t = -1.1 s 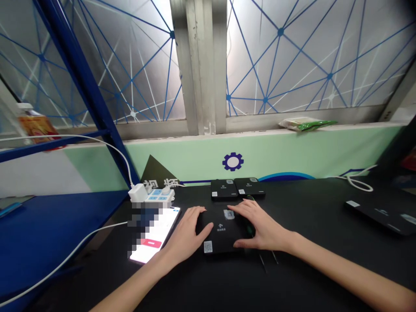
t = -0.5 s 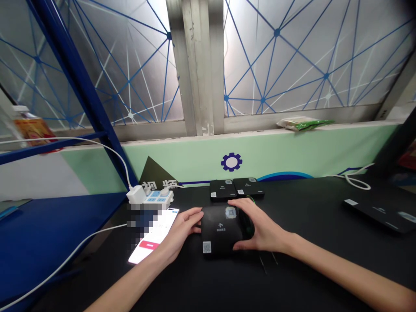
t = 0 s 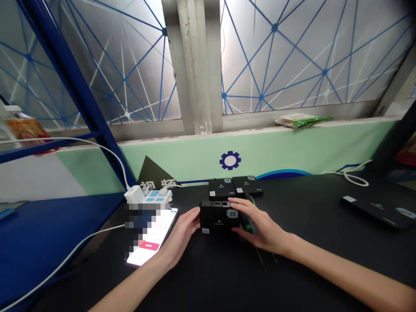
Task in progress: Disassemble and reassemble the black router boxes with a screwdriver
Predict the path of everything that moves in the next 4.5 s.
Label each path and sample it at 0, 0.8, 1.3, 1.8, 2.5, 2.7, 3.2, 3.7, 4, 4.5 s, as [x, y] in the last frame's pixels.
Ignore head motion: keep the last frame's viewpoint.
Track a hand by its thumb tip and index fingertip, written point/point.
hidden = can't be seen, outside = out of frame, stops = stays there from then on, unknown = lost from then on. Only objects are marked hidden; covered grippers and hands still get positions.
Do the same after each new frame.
black router box: [220, 217] [220, 221] [219, 232] [222, 233] stops
lime green and black screwdriver: [254, 206] [254, 206] [254, 206] [257, 216] [257, 212] [256, 202] [254, 192] [251, 197] [240, 191] [233, 196]
right hand: [237, 229]/[230, 206] [241, 235]/[232, 226] [237, 261]/[223, 245] [248, 209]/[251, 213] [252, 205]/[265, 215] [248, 194]/[264, 207] [258, 191]/[248, 191] [252, 197]/[245, 197] [240, 193]/[233, 192] [229, 208]/[232, 209]

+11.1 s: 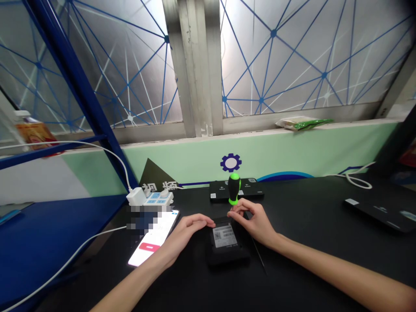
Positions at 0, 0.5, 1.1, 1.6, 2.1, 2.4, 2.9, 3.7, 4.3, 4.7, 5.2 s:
black router box: [226, 241] [227, 241] [227, 241] [227, 240] [227, 241] [227, 241] [227, 242] [226, 259] [224, 252] [223, 245] [224, 245]
lime green and black screwdriver: [233, 199] [236, 198] [233, 199] [232, 199] [245, 198] [258, 199] [263, 224] [262, 218] [262, 217] [264, 213] [263, 212]
left hand: [207, 220]/[214, 226] [207, 220]/[215, 226] [207, 221]/[215, 226] [207, 220]/[215, 226] [207, 220]/[216, 226] [207, 221]/[216, 226] [211, 228]/[219, 227] [214, 235]/[217, 233] [214, 237]/[215, 229] [209, 224]/[210, 226] [212, 223]/[209, 240]
right hand: [229, 212]/[233, 215] [230, 212]/[231, 214] [233, 210]/[230, 215] [230, 212]/[231, 214] [236, 209]/[232, 209] [239, 203]/[234, 208] [242, 209]/[237, 222] [243, 205]/[241, 222] [243, 204]/[241, 222] [246, 199]/[244, 219] [246, 200]/[243, 220]

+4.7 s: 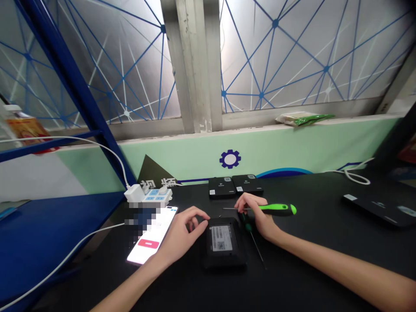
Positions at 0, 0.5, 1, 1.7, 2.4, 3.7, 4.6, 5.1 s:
lime green and black screwdriver: [263, 209] [263, 208] [264, 201] [232, 193] [230, 200] [233, 199] stops
left hand: [208, 221]/[209, 222] [211, 219]/[208, 236] stops
right hand: [245, 195]/[243, 215] [245, 196]/[243, 216] [250, 189]/[251, 216] [213, 191]/[231, 213] [224, 216]/[231, 219] [230, 212]/[225, 217] [227, 213]/[230, 217] [227, 213]/[229, 216]

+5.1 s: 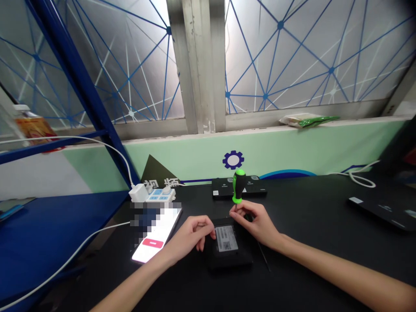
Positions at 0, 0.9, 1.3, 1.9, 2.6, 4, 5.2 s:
lime green and black screwdriver: [237, 198] [237, 198] [238, 201] [237, 197] [236, 195] [259, 201] [264, 204]
right hand: [231, 214]/[233, 217] [234, 212]/[234, 215] [232, 215]/[237, 217] [234, 212]/[231, 214] [234, 212]/[231, 213] [243, 203]/[238, 210] [249, 205]/[245, 223]

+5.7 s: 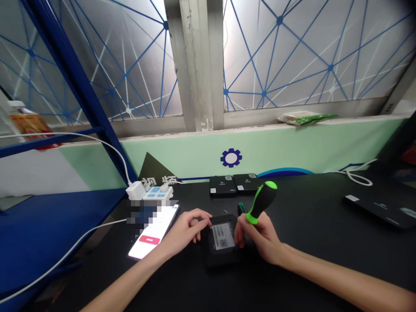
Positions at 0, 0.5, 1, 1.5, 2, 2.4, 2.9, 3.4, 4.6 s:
lime green and black screwdriver: [255, 214] [244, 209] [239, 203] [236, 200] stops
right hand: [239, 219]/[240, 245] [232, 220]/[234, 234] [229, 213]/[227, 219] [231, 213]/[235, 217] [234, 212]/[229, 216] [229, 218]/[235, 216] [230, 214]/[235, 217] [227, 217]/[232, 220] [228, 216]/[235, 218]

